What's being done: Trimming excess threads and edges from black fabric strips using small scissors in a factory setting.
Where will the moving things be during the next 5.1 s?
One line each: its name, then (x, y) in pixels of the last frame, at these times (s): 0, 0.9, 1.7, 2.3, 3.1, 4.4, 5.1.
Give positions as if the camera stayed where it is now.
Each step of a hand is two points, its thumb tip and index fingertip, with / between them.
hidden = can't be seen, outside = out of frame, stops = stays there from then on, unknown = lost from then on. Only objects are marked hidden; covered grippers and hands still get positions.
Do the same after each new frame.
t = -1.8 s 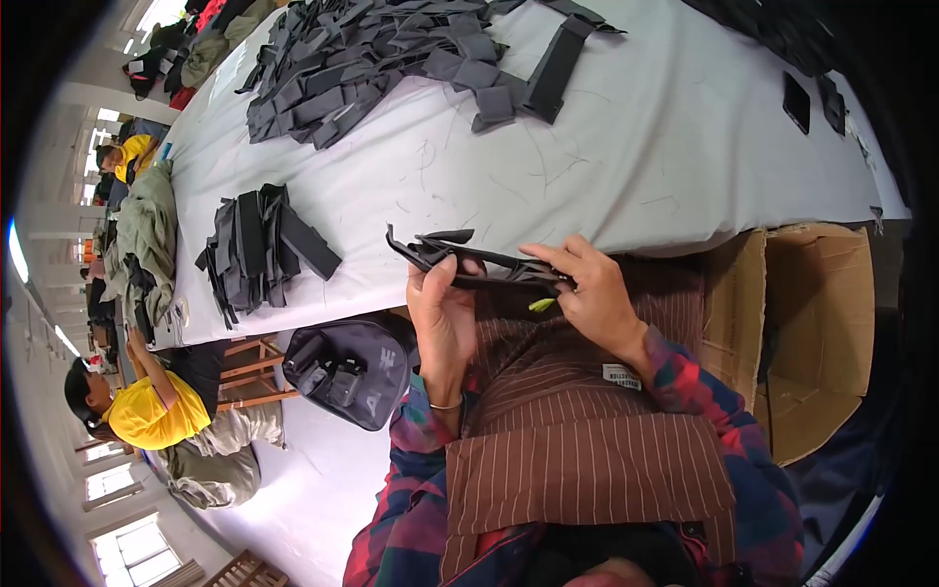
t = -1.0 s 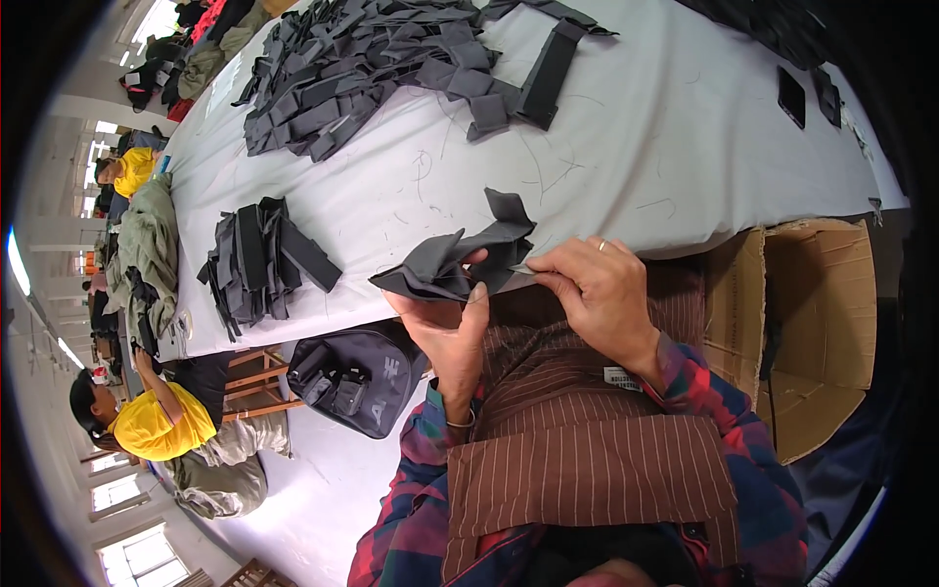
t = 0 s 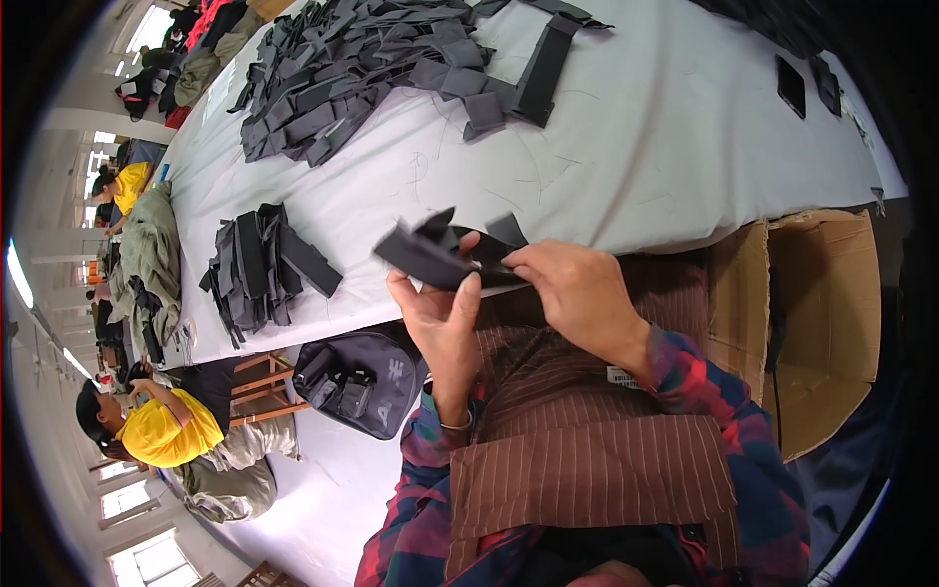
black and grey fabric strip: (448, 257) (505, 298) (511, 316) (510, 321) (503, 344) stops
small thread scissors with green ribbon: (514, 270) (536, 239) (524, 236) (530, 237) (541, 254) stops
left hand: (478, 276)/(417, 246) (490, 275)/(471, 240) (511, 285)/(499, 248) (513, 292)/(503, 250) (511, 315)/(517, 273) stops
right hand: (527, 271)/(520, 263) (538, 246)/(536, 232) (529, 238)/(525, 223) (535, 240)/(530, 226) (546, 255)/(533, 239) (537, 259)/(528, 246) (541, 252)/(534, 234)

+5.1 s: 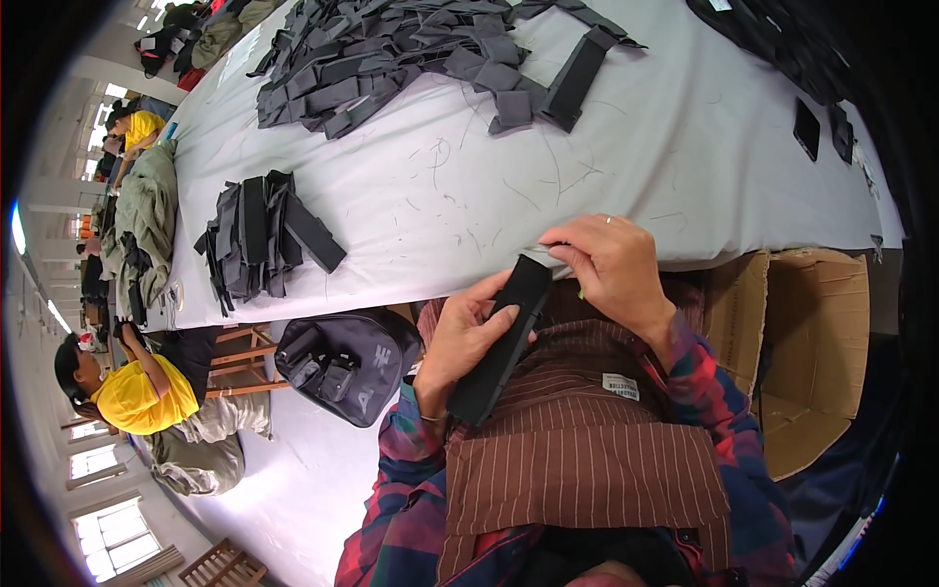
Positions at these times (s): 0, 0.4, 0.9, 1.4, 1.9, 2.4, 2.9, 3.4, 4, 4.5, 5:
black and grey fabric strip: (502, 340) (509, 333) (515, 332) (523, 303) (523, 304) (524, 305) (526, 306) (546, 301) (503, 254) (496, 250) (495, 249)
small thread scissors with green ribbon: (552, 257) (552, 254) (569, 240) (548, 330) (549, 324) (547, 278) (561, 262) (555, 229) (547, 194) (548, 269) (545, 267)
left hand: (519, 306)/(525, 270) (516, 292)/(523, 264) (527, 299)/(527, 258) (507, 287)/(495, 257) (517, 295)/(492, 266) (524, 300)/(495, 268) (523, 306)/(510, 265) (521, 316)/(529, 318) (511, 291)/(515, 250) (495, 284)/(492, 249) (499, 285)/(494, 252)
right hand: (558, 251)/(554, 232) (544, 264)/(547, 240) (555, 250)/(558, 237) (557, 315)/(544, 310) (538, 327)/(533, 307) (542, 276)/(543, 274) (544, 264)/(550, 256) (537, 240)/(544, 233) (536, 214)/(533, 185) (549, 273)/(542, 263) (549, 272)/(544, 266)

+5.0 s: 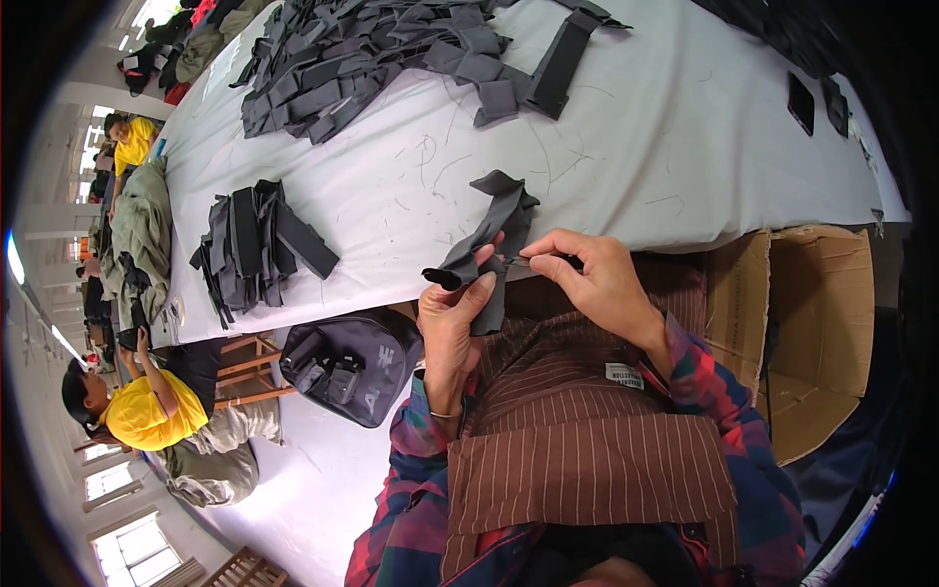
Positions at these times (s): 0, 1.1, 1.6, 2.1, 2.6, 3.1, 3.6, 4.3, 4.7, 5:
black and grey fabric strip: (487, 245) (489, 246) (489, 248) (500, 239) (510, 245) (510, 264) (506, 277) (509, 286) stops
small thread scissors with green ribbon: (540, 260) (530, 272) (529, 273) (530, 283) (549, 249) (552, 242) (543, 231) (536, 247) (541, 257) (538, 256)
left hand: (493, 282)/(487, 248) (496, 281)/(492, 245) (501, 283)/(499, 254) (510, 289)/(516, 268) (485, 258)/(490, 229) (496, 259)/(506, 247) (491, 253)/(503, 260) (499, 262)/(509, 265) (499, 263)/(509, 265) unknown
right hand: (544, 265)/(539, 258) (533, 276)/(538, 263) (533, 279)/(540, 266) (522, 291)/(516, 263) (527, 252)/(522, 234) (528, 247)/(529, 248) (540, 234)/(533, 217) (540, 255)/(528, 235) (549, 257)/(538, 238) (546, 255)/(534, 245)

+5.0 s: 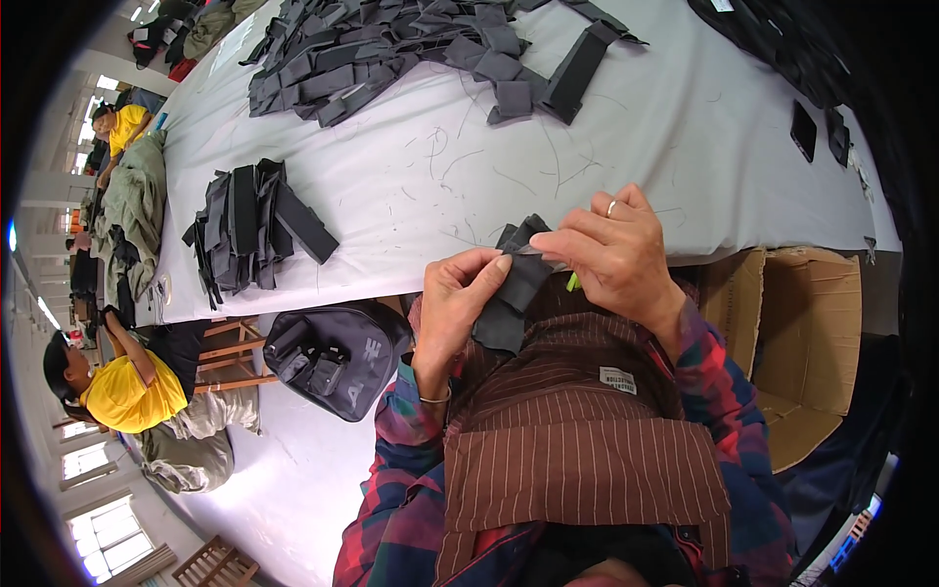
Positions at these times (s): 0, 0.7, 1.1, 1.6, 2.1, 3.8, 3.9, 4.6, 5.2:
black and grey fabric strip: (512, 284) (512, 284) (513, 282) (508, 280) hidden (484, 232) (482, 232) (487, 237) (495, 241)
small thread scissors with green ribbon: (546, 254) (547, 256) (560, 257) (561, 256) (556, 260) (552, 268) (549, 266) (524, 277) (558, 245)
right hand: (552, 254)/(543, 243) (553, 256)/(545, 241) (572, 255)/(567, 240) (572, 258)/(568, 242) (567, 261)/(565, 243) (554, 274)/(555, 258) (553, 272)/(553, 256) (531, 284)/(535, 269) (543, 253)/(543, 235)

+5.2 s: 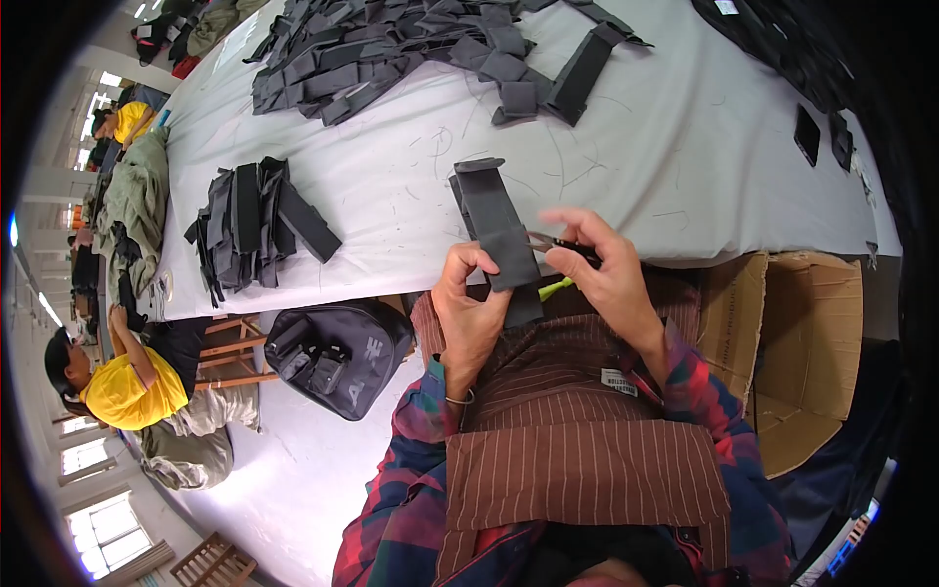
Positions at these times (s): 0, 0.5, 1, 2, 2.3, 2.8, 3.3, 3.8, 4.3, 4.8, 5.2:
black and grey fabric strip: (499, 242) (507, 242) (512, 248) (518, 249) (520, 250) (532, 241) (541, 231) (514, 239) (523, 232) stops
small thread scissors with green ribbon: (562, 247) (540, 293) (552, 250) (539, 258) (538, 262) (576, 231) (569, 239) (568, 227) (608, 236) (570, 250) (571, 249)
left hand: (515, 274)/(493, 265) (488, 263)/(499, 251) (509, 271)/(505, 259) (525, 277)/(526, 262) (523, 280)/(525, 266) (544, 292)/(536, 280) (551, 300)/(554, 279) (524, 230)/(497, 204) (530, 215)/(510, 197) stops
right hand: (546, 254)/(546, 237) (550, 288)/(531, 276) (550, 257)/(553, 240) (540, 263)/(543, 250) (538, 266)/(540, 253) (552, 230)/(553, 205) (547, 243)/(552, 202) (538, 252)/(534, 227) (604, 242)/(598, 224) (583, 252)/(573, 243) (580, 251)/(576, 242)

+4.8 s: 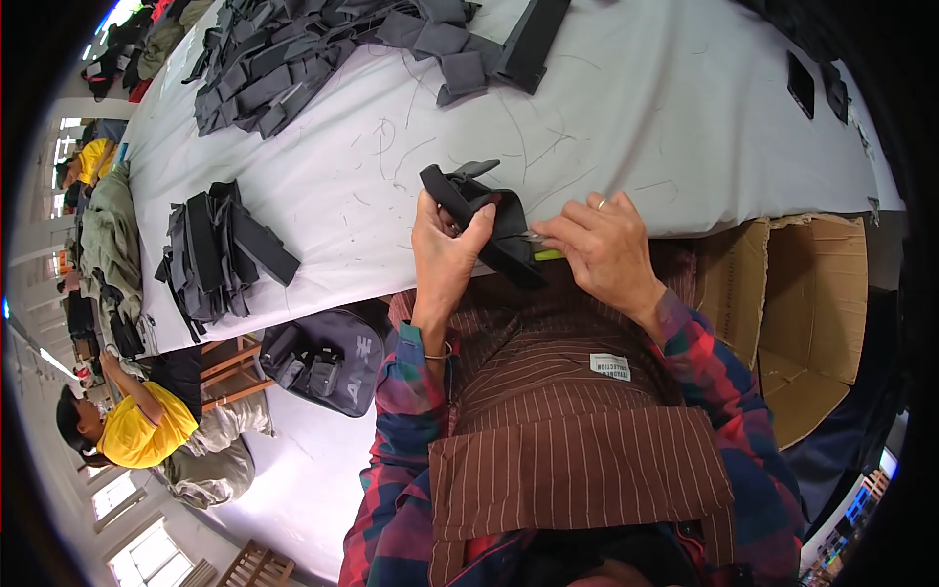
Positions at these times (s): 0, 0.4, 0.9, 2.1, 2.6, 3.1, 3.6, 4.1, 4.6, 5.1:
black and grey fabric strip: (486, 225) (485, 226) (482, 223) (476, 226) (439, 280) (164, 222) (241, 197) stops
small thread scissors with green ribbon: (543, 238) (544, 237) hidden hidden (575, 190) (594, 176) (590, 172) (615, 154) (564, 162) (603, 163)
black and grey fabric strip: (534, 40) (534, 40) (534, 40) (534, 40) (534, 40) (534, 40) (534, 40) (535, 57) (531, 170) (562, 219)
left hand: (490, 205)/(469, 188) (490, 205)/(468, 186) (488, 207)/(466, 191) (479, 216)/(463, 187) (413, 226)/(430, 205) (176, 223)/(151, 211) (454, 58)/(455, 45) (539, 103)/(502, 71) (544, 222)/(510, 188) (428, 170)/(424, 163)
right hand: (559, 238)/(546, 229) (555, 237)/(549, 228) (526, 245)/(536, 238) (524, 243)/(529, 241) (560, 207)/(554, 188) (586, 177)/(587, 163) (578, 179)/(580, 161) (602, 160)/(604, 139) (563, 163)/(562, 146) (568, 176)/(564, 149)

